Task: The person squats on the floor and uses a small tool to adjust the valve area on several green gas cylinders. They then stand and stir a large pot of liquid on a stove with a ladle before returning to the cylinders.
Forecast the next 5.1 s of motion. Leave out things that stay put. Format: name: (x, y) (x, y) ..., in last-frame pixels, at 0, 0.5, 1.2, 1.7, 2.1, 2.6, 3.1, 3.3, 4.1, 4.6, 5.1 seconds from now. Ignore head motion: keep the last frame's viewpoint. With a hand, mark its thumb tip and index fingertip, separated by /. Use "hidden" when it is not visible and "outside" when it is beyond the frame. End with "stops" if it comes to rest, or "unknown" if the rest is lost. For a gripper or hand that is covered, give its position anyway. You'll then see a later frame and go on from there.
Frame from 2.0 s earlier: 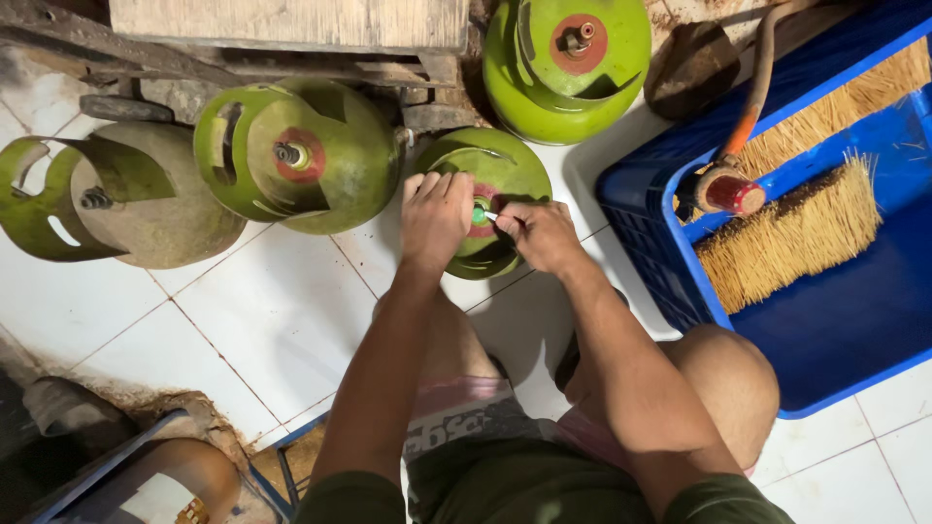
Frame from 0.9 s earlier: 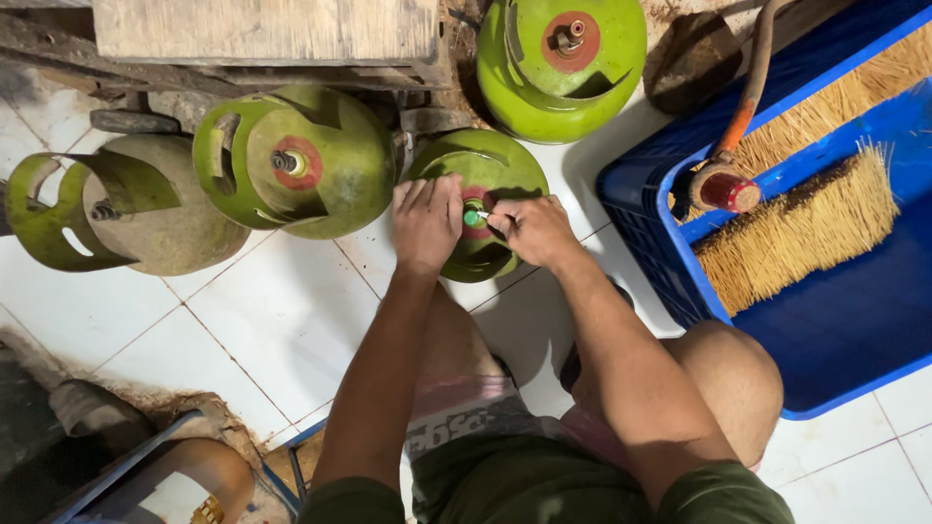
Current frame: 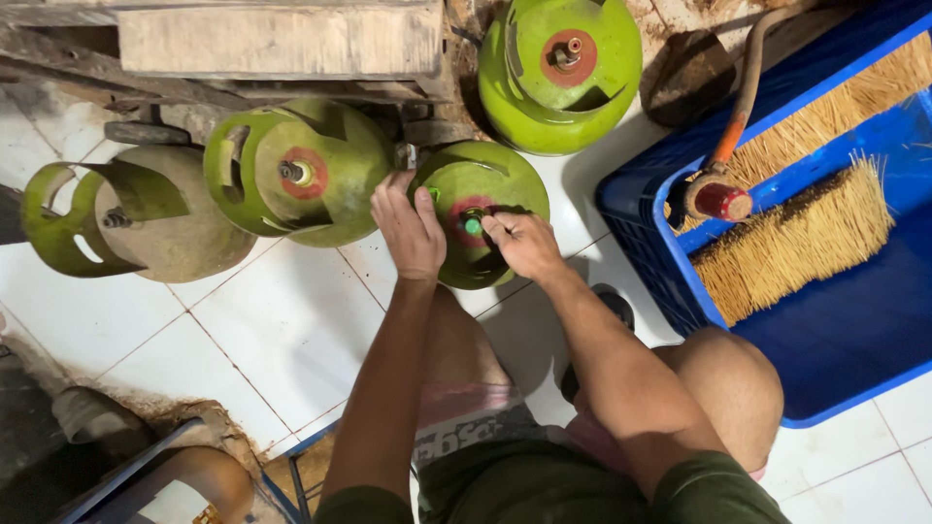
left hand: (422, 190)/(409, 170) (454, 199)/(434, 186) (484, 221)/(464, 230) (480, 217)/(464, 230) (452, 195)/(443, 195) (452, 196)/(443, 191) (443, 191)/(435, 185) (445, 192)/(435, 184) (474, 208)/(453, 200) (488, 239)/(491, 213) (483, 239)/(491, 219)
right hand: (486, 222)/(490, 228) (491, 190)/(485, 195) (507, 240)/(502, 235) (505, 240)/(505, 251) (498, 236)/(496, 239) (496, 230)/(493, 236) (474, 225)/(491, 240) (466, 225)/(498, 244) (503, 198)/(503, 212) (504, 229)/(495, 236) (501, 233)/(495, 238)

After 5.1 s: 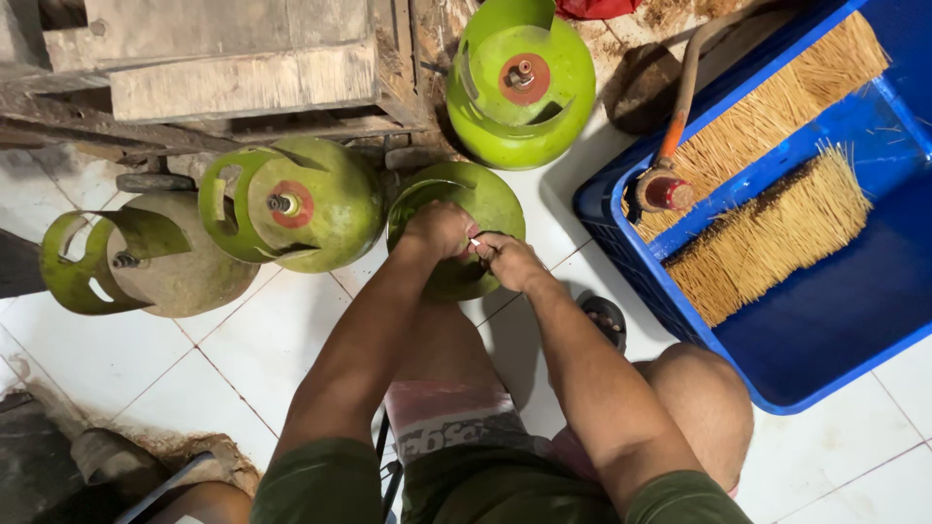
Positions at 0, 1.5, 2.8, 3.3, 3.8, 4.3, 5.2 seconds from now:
pink-handled scissors: (482, 245) (475, 240) (467, 232) (486, 234) (491, 239) (495, 243) (478, 244)
left hand: (461, 254)/(469, 235) (435, 214)/(426, 223) (417, 215)/(416, 214) (461, 238)/(460, 231) (482, 241)/(473, 240) (470, 245)/(466, 243) (420, 216)/(408, 215)
right hand: (475, 246)/(472, 252) (470, 239)/(467, 243) (453, 192)/(451, 202) (492, 243)/(479, 230) (478, 241)/(479, 233) (486, 246)/(475, 242) (480, 244)/(478, 250)

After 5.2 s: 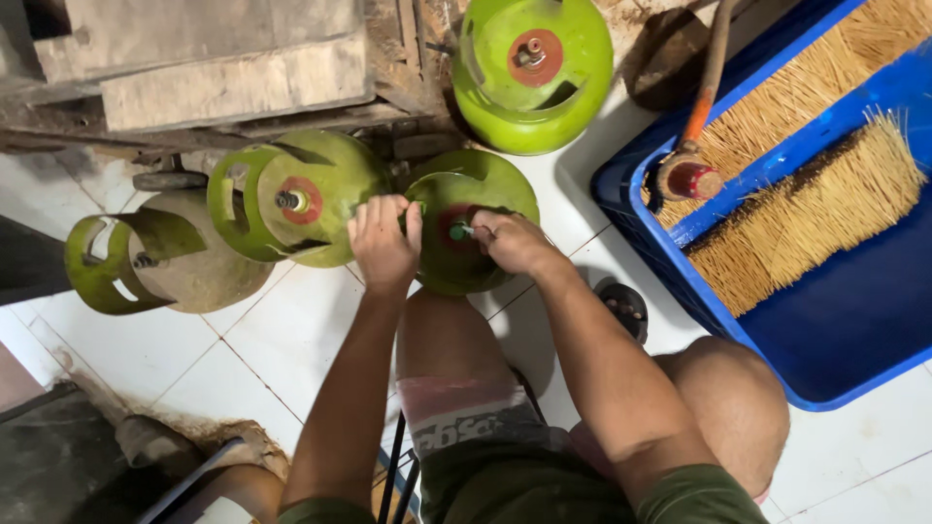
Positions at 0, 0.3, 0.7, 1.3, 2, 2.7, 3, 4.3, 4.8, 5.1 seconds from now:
scuffed green gas cylinder with pink-red ring: (469, 221) (460, 218) (452, 217) (447, 216) (449, 217) (446, 218) (446, 220) (456, 228) (456, 222) (453, 220)
pink-handled scissors: (478, 231) (474, 227) hidden hidden hidden hidden (468, 227) (533, 236) (519, 246) (489, 233)
left hand: (415, 206)/(403, 206) (411, 204)/(400, 199) (406, 204)/(397, 197) (404, 202)/(399, 199) (402, 200)/(398, 199) (401, 200)/(396, 200) (404, 201)/(399, 200) (461, 226)/(455, 229) (452, 221)/(454, 231) (449, 214)/(452, 224)
right hand: (479, 231)/(478, 238) (478, 226)/(470, 232) (464, 225)/(465, 229) (448, 229)/(474, 241) (449, 228)/(476, 240) (449, 230)/(482, 238) (447, 237)/(477, 231) (520, 240)/(507, 221) (494, 234)/(498, 234) (488, 238)/(480, 228)

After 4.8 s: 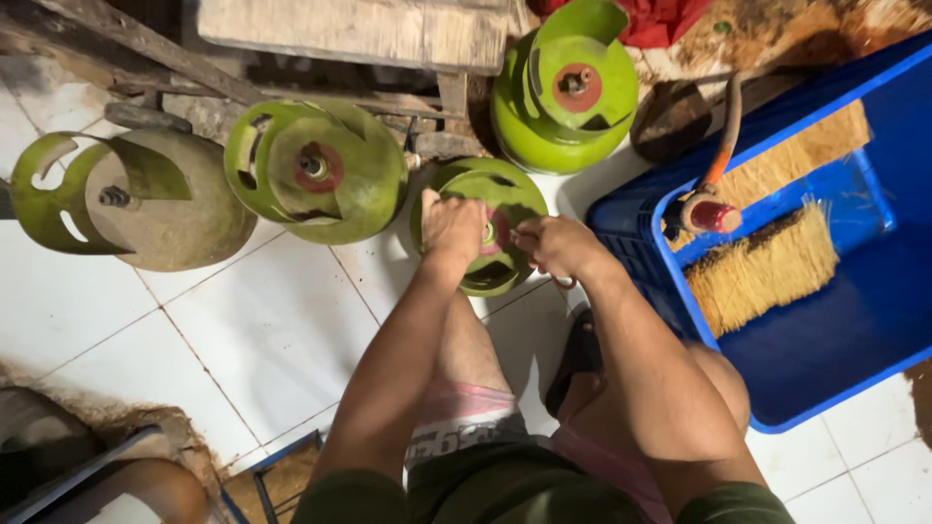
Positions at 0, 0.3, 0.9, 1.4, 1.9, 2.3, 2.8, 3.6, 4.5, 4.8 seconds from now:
pink-handled scissors: (539, 258) (514, 241) (494, 237) (476, 233) (479, 229) (481, 226) (513, 234) (579, 250) (634, 86) (631, 84)
left hand: (478, 223)/(478, 233) (476, 216)/(476, 226) (437, 197)/(423, 173) (434, 198)/(419, 173) (434, 197)/(417, 172) (437, 195)/(419, 172) (439, 193)/(417, 169) (517, 231)/(509, 223) outside outside
right hand: (519, 242)/(519, 244) (515, 245)/(503, 235) (485, 228)/(492, 234) (464, 245)/(494, 232) (468, 235)/(485, 229) (477, 235)/(494, 235) (472, 219)/(506, 221) (544, 232)/(546, 244) (607, 88)/(613, 79) (618, 74)/(630, 85)

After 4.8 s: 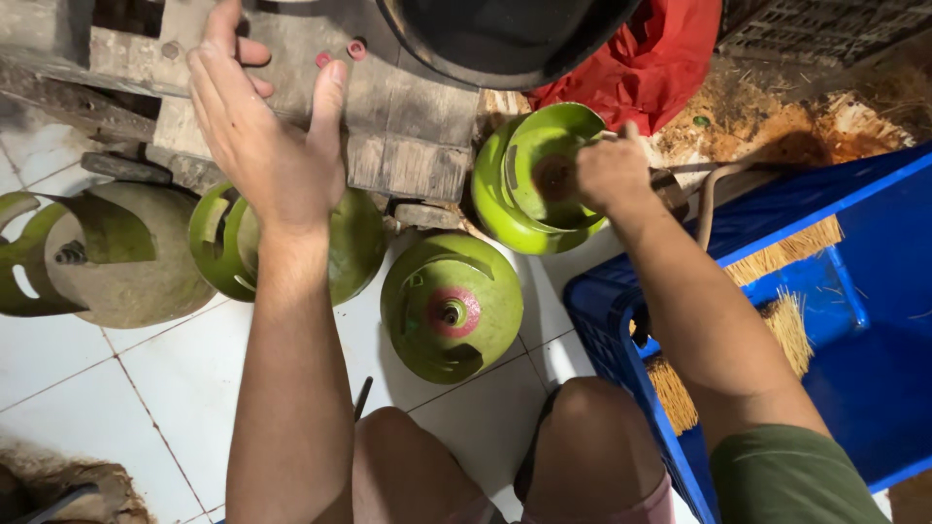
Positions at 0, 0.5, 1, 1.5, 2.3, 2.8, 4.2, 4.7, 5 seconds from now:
scuffed green gas cylinder with pink-red ring: (451, 306) (451, 306) (451, 306) (443, 302) (425, 301) (458, 320) (452, 384) stops
bright green gas cylinder: (540, 180) (540, 180) (545, 179) (559, 161) (576, 334) (574, 508) (514, 421) (485, 412) (485, 401)
pink-handled scissors: (593, 176) (590, 171) (537, 206) hidden hidden hidden (537, 487) (486, 481) (481, 468)
left hand: (342, 89)/(244, 13) (346, 85)/(239, 11) (336, 140)/(263, 111) (398, 287)/(391, 271) (397, 278)/(395, 263) (417, 280)/(402, 270) (446, 449)/(433, 397) (404, 426)/(408, 409) (463, 456)/(434, 460)
right hand: (582, 166)/(593, 176) (594, 191)/(602, 181) (496, 157)/(511, 161) (592, 124)/(581, 132) (688, 383)/(717, 423) outside (494, 471)/(503, 479) (431, 464)/(440, 462) (427, 457)/(440, 446)

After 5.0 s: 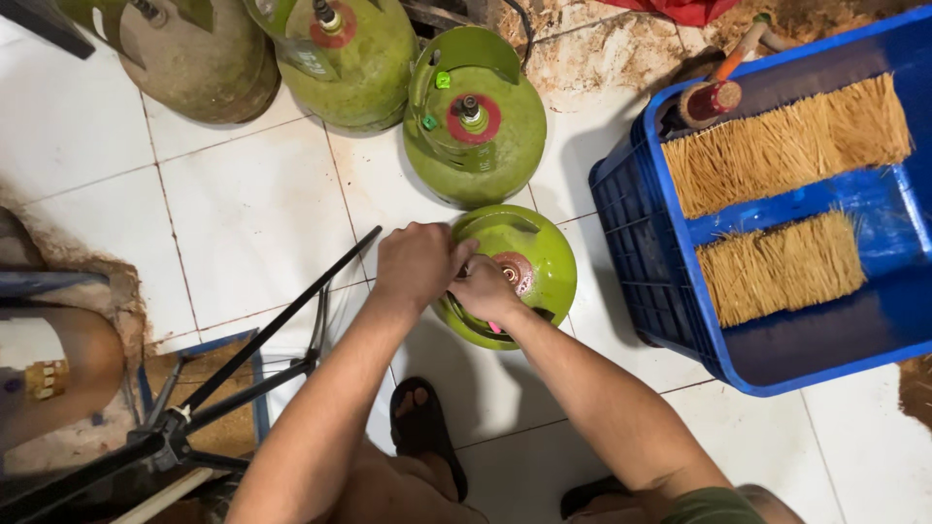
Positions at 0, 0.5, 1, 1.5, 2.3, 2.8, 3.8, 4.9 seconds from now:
pink-handled scissors: (488, 310) (544, 259) (543, 269) (540, 277) (538, 279) (532, 279) (541, 276) hidden
left hand: (475, 244)/(446, 254) (525, 240)/(502, 272) (520, 248)/(500, 250) (514, 243)/(502, 236) (513, 244)/(503, 237) (512, 244)/(505, 236) (521, 241)/(512, 236) (520, 246)/(513, 238)
right hand: (437, 277)/(452, 281) (525, 266)/(541, 243) (543, 277)/(544, 268) (544, 283)/(551, 281) (535, 283)/(549, 280) (522, 284)/(545, 280) (551, 278)/(548, 275) (521, 281)/(540, 281)

